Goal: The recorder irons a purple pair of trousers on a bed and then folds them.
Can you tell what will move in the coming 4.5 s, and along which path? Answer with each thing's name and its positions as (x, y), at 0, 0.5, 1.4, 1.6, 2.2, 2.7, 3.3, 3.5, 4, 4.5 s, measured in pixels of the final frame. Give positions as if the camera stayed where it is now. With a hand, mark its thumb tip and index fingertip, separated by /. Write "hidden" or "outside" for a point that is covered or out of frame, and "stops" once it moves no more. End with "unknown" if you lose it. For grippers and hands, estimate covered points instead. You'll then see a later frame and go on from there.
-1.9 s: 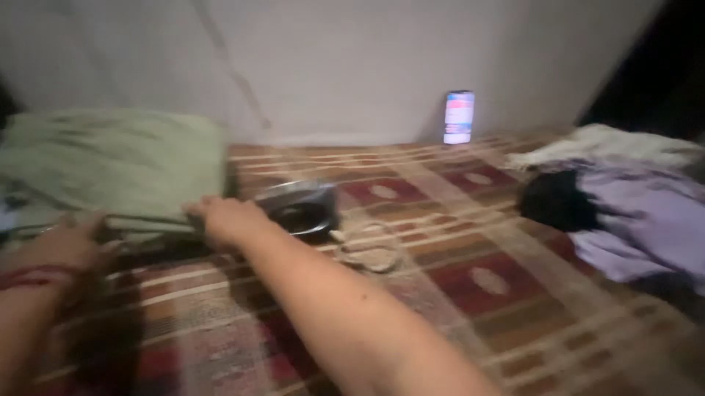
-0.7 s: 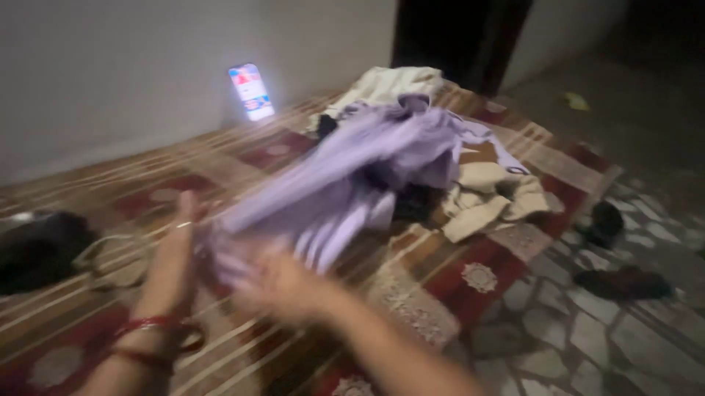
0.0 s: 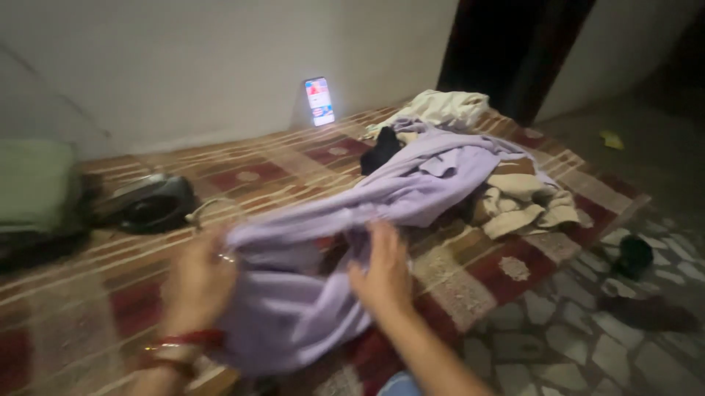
lilac trousers: (319, 264) (132, 364) (175, 314) (192, 309) (34, 334) (174, 289) (174, 289) (174, 289) (64, 360) (76, 365)
lilac top: (485, 148) (485, 148) (485, 148) (485, 148) (485, 148) (413, 170) (461, 152) (385, 166) stops
left hand: (225, 257)/(230, 224) outside (119, 392)/(90, 357) (129, 394)/(102, 350) outside (363, 274)/(361, 251) (351, 210)/(348, 191) (219, 271)/(211, 251) outside outside
right hand: (354, 261)/(373, 218) (48, 281)/(62, 215) (73, 361)/(113, 291) (96, 336)/(109, 257) (174, 280)/(195, 274) (383, 242)/(385, 234) (391, 153)/(414, 130) (263, 267)/(274, 231) (55, 375)/(62, 327) (117, 341)/(166, 260)

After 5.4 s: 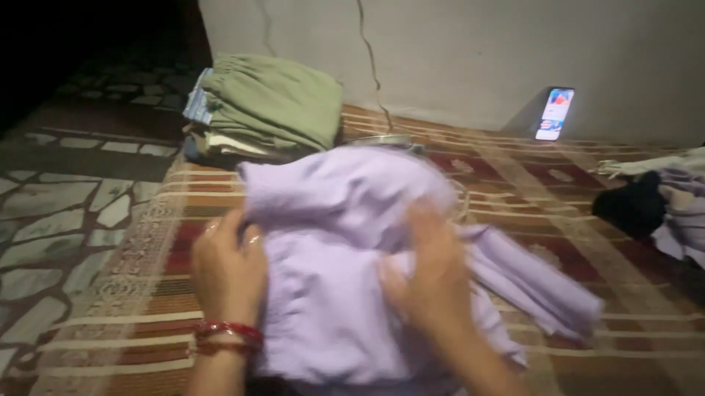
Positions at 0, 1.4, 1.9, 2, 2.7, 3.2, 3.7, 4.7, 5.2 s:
lilac trousers: (352, 264) (379, 264) (388, 282) (393, 267) (339, 262) (348, 246) (370, 239) (375, 260) (441, 248)
left hand: (255, 230)/(245, 215) (226, 290)/(204, 256) (261, 263)/(223, 243) (265, 262)/(228, 242) (184, 280)/(156, 241) (380, 278)/(365, 232) (388, 286)/(363, 237) (371, 300)/(364, 288) (484, 271)/(485, 257)
right hand: (382, 262)/(412, 207) (676, 296)/(671, 281) (332, 225)/(329, 213) (255, 212)/(272, 197) (195, 215)/(204, 217) (483, 231)/(497, 206) (647, 176)/(664, 176) (476, 254)/(476, 247) (541, 240)/(531, 225)

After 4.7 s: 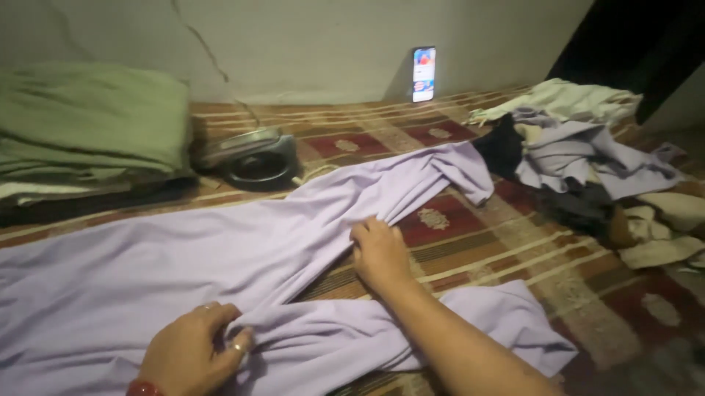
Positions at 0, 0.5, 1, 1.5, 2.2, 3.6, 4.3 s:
lilac trousers: (242, 286) (307, 254) (333, 240) (336, 243) (296, 274) (265, 289) (265, 289)
black and silver iron: (253, 160) (253, 160) (253, 160) (253, 160) (253, 160) (255, 133) (147, 233)
left hand: (247, 331)/(240, 319) (370, 257)/(369, 244) (368, 266)/(368, 251) (371, 274)/(375, 259) (262, 211)/(247, 195) (197, 281)/(161, 246) (22, 317)/outside
right hand: (355, 245)/(354, 238) (420, 211)/(409, 199) (479, 178)/(508, 149) (557, 199)/(552, 200) (397, 180)/(394, 177) (237, 132)/(247, 127) (78, 236)/(109, 207)

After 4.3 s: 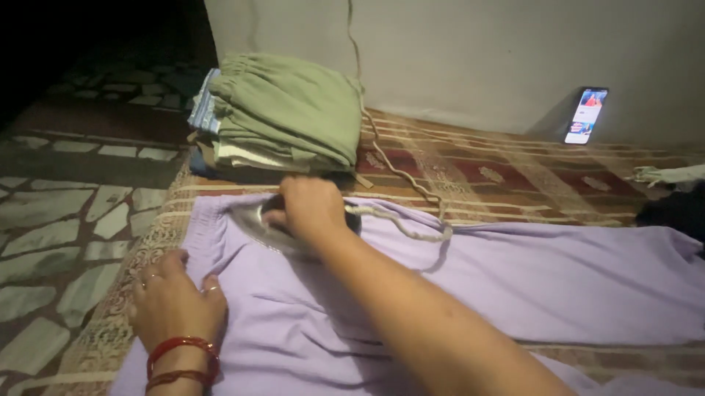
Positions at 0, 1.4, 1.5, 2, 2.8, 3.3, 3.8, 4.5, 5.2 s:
lilac trousers: (408, 308) (408, 308) (408, 308) (405, 320) (394, 311) (443, 323) (468, 322) (552, 328) (419, 338)
black and silver iron: (292, 223) (284, 238) (286, 251) (291, 239) (291, 239) (291, 239) hidden hidden (265, 235)
left hand: (210, 279)/(174, 257) (178, 289)/(124, 291) (170, 321)/(107, 331) outside outside outside outside outside (272, 349)/(238, 301)
right hand: (264, 219)/(290, 198) (256, 246)/(275, 212) (261, 264)/(278, 227) outside outside/(696, 380) outside outside outside (296, 253)/(288, 225)

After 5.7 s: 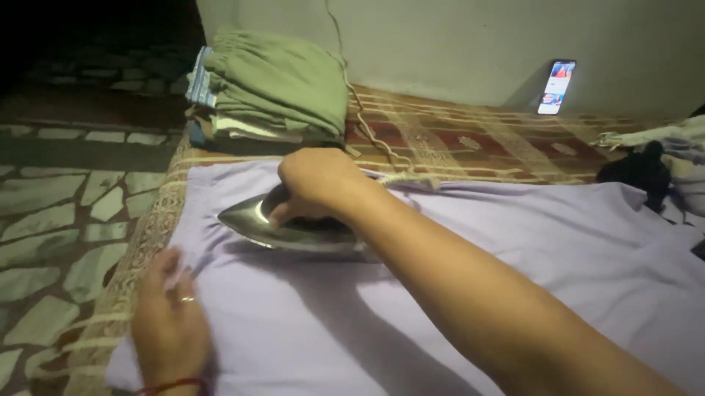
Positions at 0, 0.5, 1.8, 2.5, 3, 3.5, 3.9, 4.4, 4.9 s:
black and silver iron: (292, 223) (284, 244) (266, 254) (318, 280) (324, 278) (422, 307) (418, 246) (435, 318) (369, 281)
left hand: (199, 278)/(188, 251) (162, 281)/(159, 265) (188, 293)/(176, 265) (220, 285)/(227, 240) (249, 276)/(239, 248) (349, 292)/(344, 262) (381, 284)/(363, 247) (346, 285)/(338, 254) (297, 282)/(285, 252)
right hand: (275, 227)/(299, 193) (247, 232)/(275, 215) (235, 246)/(262, 225) (295, 271)/(321, 255) (308, 280)/(333, 255) (427, 310)/(452, 287) (424, 232)/(447, 218) (472, 336)/(482, 303) (373, 284)/(391, 257)

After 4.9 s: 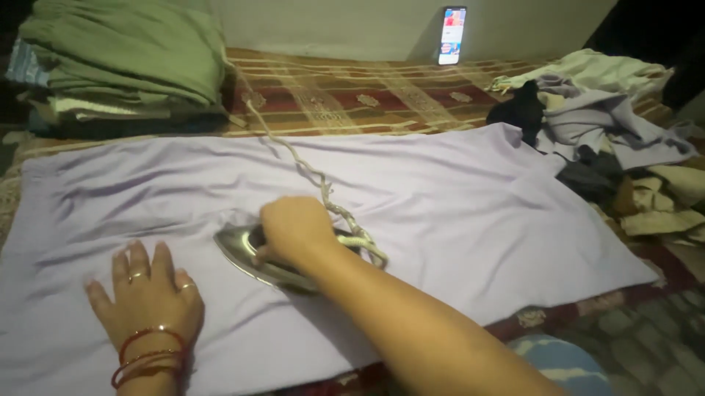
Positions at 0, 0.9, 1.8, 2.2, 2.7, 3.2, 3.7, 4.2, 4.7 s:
lilac trousers: (308, 236) (308, 236) (308, 236) (308, 236) (308, 236) (308, 236) (308, 236) (308, 236) (414, 220)
black and silver iron: (286, 256) (355, 292) (395, 260) (429, 256) (440, 213) (483, 285) (472, 205) (461, 192) (462, 205)
left hand: (179, 276)/(161, 246) (258, 269)/(251, 244) (323, 279)/(311, 246) (388, 261)/(378, 228) (394, 263)/(379, 225) (410, 260)/(408, 227) (419, 255)/(409, 214) (446, 238)/(430, 202) (459, 293)/(472, 286)
right hand: (259, 264)/(278, 232) (342, 306)/(368, 274) (394, 264)/(409, 233) (432, 256)/(451, 238) (443, 202)/(458, 186) (502, 294)/(515, 265) (487, 210)/(498, 184) (481, 218)/(487, 221) (557, 216)/(568, 199)

